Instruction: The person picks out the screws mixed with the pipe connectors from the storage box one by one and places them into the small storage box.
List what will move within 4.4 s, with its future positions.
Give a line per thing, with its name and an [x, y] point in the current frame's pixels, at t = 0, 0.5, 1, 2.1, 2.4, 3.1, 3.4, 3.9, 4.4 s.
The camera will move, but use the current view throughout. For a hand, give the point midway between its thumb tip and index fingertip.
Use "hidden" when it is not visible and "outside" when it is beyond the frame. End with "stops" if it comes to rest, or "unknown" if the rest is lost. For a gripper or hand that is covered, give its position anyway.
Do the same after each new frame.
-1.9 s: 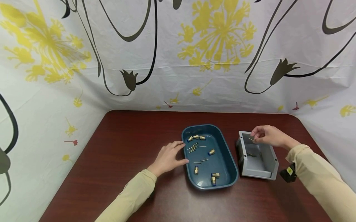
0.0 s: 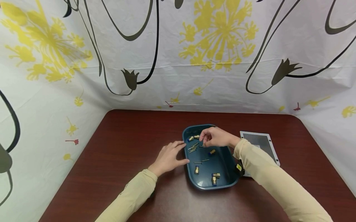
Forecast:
thin metal screw: [198, 163] [198, 163] [198, 163] [196, 161] [196, 160] [199, 149] [205, 144] [216, 140] [226, 137]
right hand: [206, 144] [200, 154] [200, 159] [199, 161] [199, 159] [204, 148] [210, 144] [220, 140] [231, 137]

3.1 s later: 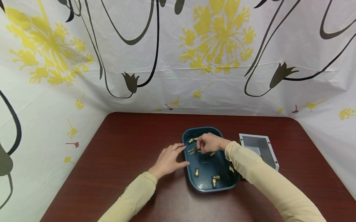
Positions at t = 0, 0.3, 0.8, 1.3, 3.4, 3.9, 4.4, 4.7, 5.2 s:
thin metal screw: [199, 151] [205, 146] [215, 142] [226, 139] [258, 149] [250, 160] [250, 160] hidden hidden
right hand: [204, 150] [210, 146] [219, 142] [230, 139] [259, 144] [250, 138] [231, 138] [222, 140] [209, 146]

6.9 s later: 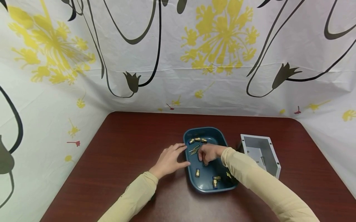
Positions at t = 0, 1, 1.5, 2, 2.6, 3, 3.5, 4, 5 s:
thin metal screw: [206, 164] [200, 161] [200, 156] [203, 150] [212, 144] [220, 142] [231, 140] [240, 139] [252, 141]
right hand: [207, 163] [203, 160] [204, 155] [208, 149] [215, 144] [225, 141] [235, 140] [245, 139] [256, 142]

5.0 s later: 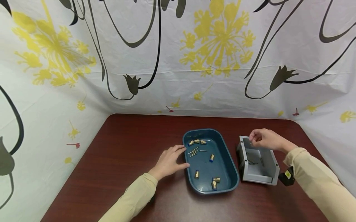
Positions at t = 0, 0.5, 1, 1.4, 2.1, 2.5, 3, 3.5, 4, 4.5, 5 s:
thin metal screw: [251, 142] [254, 145] [254, 165] stops
right hand: [255, 143] [257, 145] [257, 144] [253, 142] [227, 134] [208, 140] [202, 146] [203, 148] stops

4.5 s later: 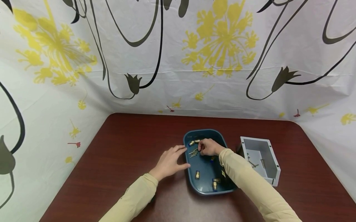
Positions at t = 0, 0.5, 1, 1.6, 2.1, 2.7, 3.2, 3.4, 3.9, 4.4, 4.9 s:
thin metal screw: [202, 152] [202, 149] [203, 145] [210, 140] [218, 136] [231, 134] [245, 134] [249, 135] [256, 138] [259, 139] [260, 159]
right hand: [204, 152] [204, 150] [206, 146] [214, 140] [222, 137] [235, 134] [249, 133] [253, 134] [260, 138] [261, 138] [254, 134]

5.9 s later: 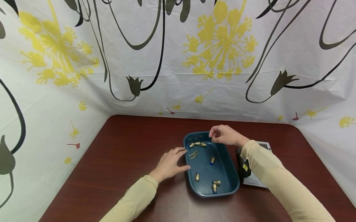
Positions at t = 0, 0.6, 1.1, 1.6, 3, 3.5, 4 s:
right hand: [215, 139] [200, 148] [196, 153] [195, 155] [198, 157] [200, 153] [205, 147]

